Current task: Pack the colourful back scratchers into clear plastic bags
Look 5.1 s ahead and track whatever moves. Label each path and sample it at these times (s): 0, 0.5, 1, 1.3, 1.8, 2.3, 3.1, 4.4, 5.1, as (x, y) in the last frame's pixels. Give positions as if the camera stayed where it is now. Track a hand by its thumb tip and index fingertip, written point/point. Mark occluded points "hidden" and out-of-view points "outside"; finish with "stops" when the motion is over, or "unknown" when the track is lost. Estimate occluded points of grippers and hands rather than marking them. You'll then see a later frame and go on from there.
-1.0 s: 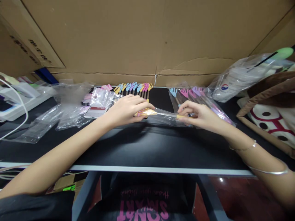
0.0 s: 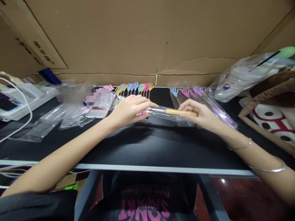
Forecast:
yellow back scratcher: (165, 111) (164, 113) (168, 107) (168, 108) (167, 107) (167, 106) (164, 105) (163, 108) (163, 111)
clear plastic bag: (168, 114) (169, 115) (171, 106) (172, 107) (173, 108) (172, 106) (170, 106) (169, 109) (169, 111)
left hand: (152, 112)/(156, 107) (154, 117)/(160, 108) (137, 109)/(142, 96) (142, 109)/(144, 100) (145, 112)/(147, 100) (140, 110)/(142, 97) (140, 109)/(142, 96) (136, 100)/(136, 100) (138, 109)/(138, 107)
right hand: (179, 115)/(179, 112) (179, 115)/(175, 114) (186, 111)/(183, 107) (185, 111)/(186, 108) (183, 108)/(190, 107) (188, 106)/(187, 106) (187, 108)/(179, 106) (186, 107)/(179, 108) (183, 110)/(179, 108)

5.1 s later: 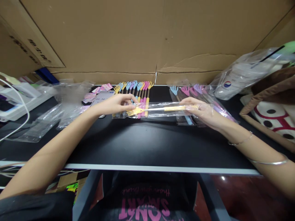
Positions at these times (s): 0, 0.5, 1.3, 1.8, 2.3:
yellow back scratcher: (162, 109) (162, 109) (160, 105) (159, 105) (159, 99)
clear plastic bag: (168, 109) (168, 109) (166, 105) (165, 105) (163, 98)
left hand: (137, 108)/(137, 106) (137, 108)/(137, 106) (136, 107)/(131, 109) (136, 106)/(131, 107) (136, 101)/(131, 104)
right hand: (183, 108)/(179, 106) (185, 106)/(180, 105) (191, 99)/(183, 100) (190, 102)/(182, 100) (192, 102)/(182, 96)

